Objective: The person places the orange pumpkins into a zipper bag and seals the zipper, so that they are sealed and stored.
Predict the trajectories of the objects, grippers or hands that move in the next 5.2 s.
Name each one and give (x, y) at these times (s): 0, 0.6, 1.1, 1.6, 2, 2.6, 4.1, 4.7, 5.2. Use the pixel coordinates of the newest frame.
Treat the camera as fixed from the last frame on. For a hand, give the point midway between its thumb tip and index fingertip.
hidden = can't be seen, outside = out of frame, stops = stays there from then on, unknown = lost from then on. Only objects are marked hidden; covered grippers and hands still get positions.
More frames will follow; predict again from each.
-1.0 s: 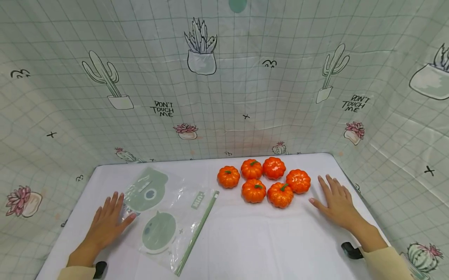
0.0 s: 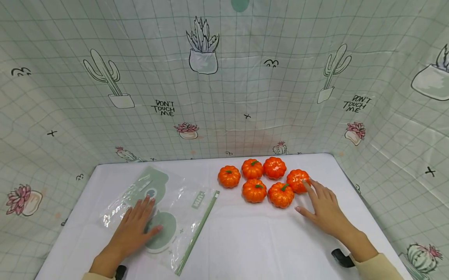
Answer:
left hand: (161, 212) (175, 217) (182, 222) (191, 229) (195, 233) (199, 240) (187, 241) (184, 231) (183, 229)
right hand: (300, 195) (292, 197) (288, 197) (284, 199) (281, 200) (280, 200) stops

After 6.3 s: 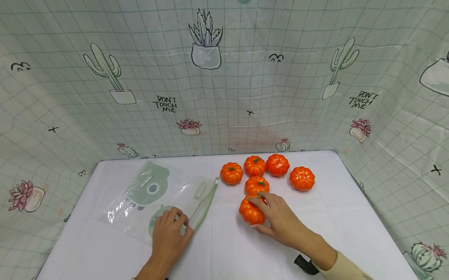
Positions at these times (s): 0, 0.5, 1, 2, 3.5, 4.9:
small orange pumpkin: (253, 210) (230, 214) (216, 216) (209, 218) (202, 216) (194, 217)
left hand: (188, 225) (191, 225) (194, 224) (197, 222) stops
right hand: (252, 212) (229, 217) (215, 218) (205, 219) (207, 216) (236, 199)

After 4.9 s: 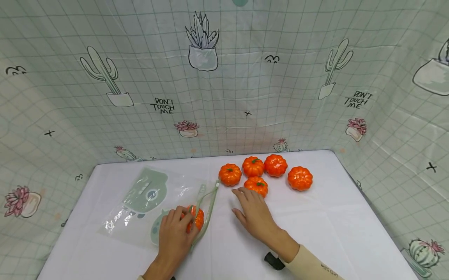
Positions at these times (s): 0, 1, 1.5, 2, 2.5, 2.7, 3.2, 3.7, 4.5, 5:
small orange pumpkin: (256, 187) (256, 187) (254, 188) (250, 192) (237, 206) (229, 213) (218, 221) (210, 223) (199, 225) (196, 224)
right hand: (234, 200) (265, 186) (259, 189) (254, 192) (242, 206) (234, 213) (223, 221) (215, 222) (206, 222) (204, 223)

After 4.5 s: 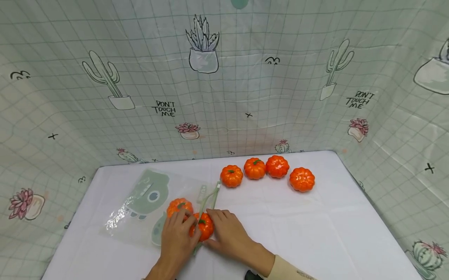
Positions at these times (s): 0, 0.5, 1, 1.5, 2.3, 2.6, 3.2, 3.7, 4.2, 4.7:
small orange pumpkin: (201, 226) (197, 225) (194, 224) stops
small orange pumpkin: (232, 177) (232, 177) (232, 177) (232, 177) (232, 177) (232, 177) (232, 177) (230, 176) (228, 181) (229, 191)
right hand: (208, 224) (206, 225) (203, 225) (216, 215) (246, 182) (245, 178) (243, 173) (234, 176) (231, 180) (233, 191)

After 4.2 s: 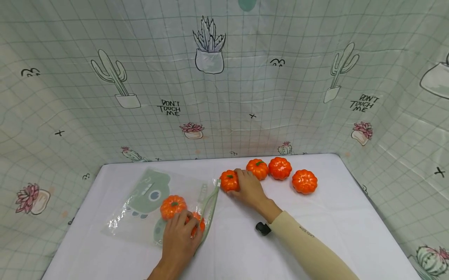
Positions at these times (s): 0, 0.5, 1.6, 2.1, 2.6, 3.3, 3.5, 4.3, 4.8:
small orange pumpkin: (230, 181) (231, 191) (213, 224) (206, 227) (201, 226) (195, 224) (194, 223) stops
right hand: (234, 181) (236, 191) (214, 223) (208, 224) (204, 225) (203, 224) (203, 223) (219, 209) (248, 196)

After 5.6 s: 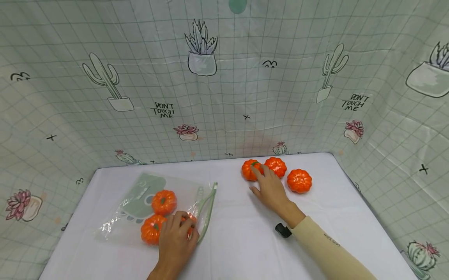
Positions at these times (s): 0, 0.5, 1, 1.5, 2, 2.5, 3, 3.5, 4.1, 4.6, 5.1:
small orange pumpkin: (252, 170) (251, 169) (250, 168) (247, 171) (242, 180) (225, 203) (212, 222) (205, 225) (202, 226) stops
right hand: (252, 176) (249, 173) (248, 173) (246, 174) (241, 182) (226, 208) (213, 225) (203, 228) (205, 228) (202, 228) (206, 233)

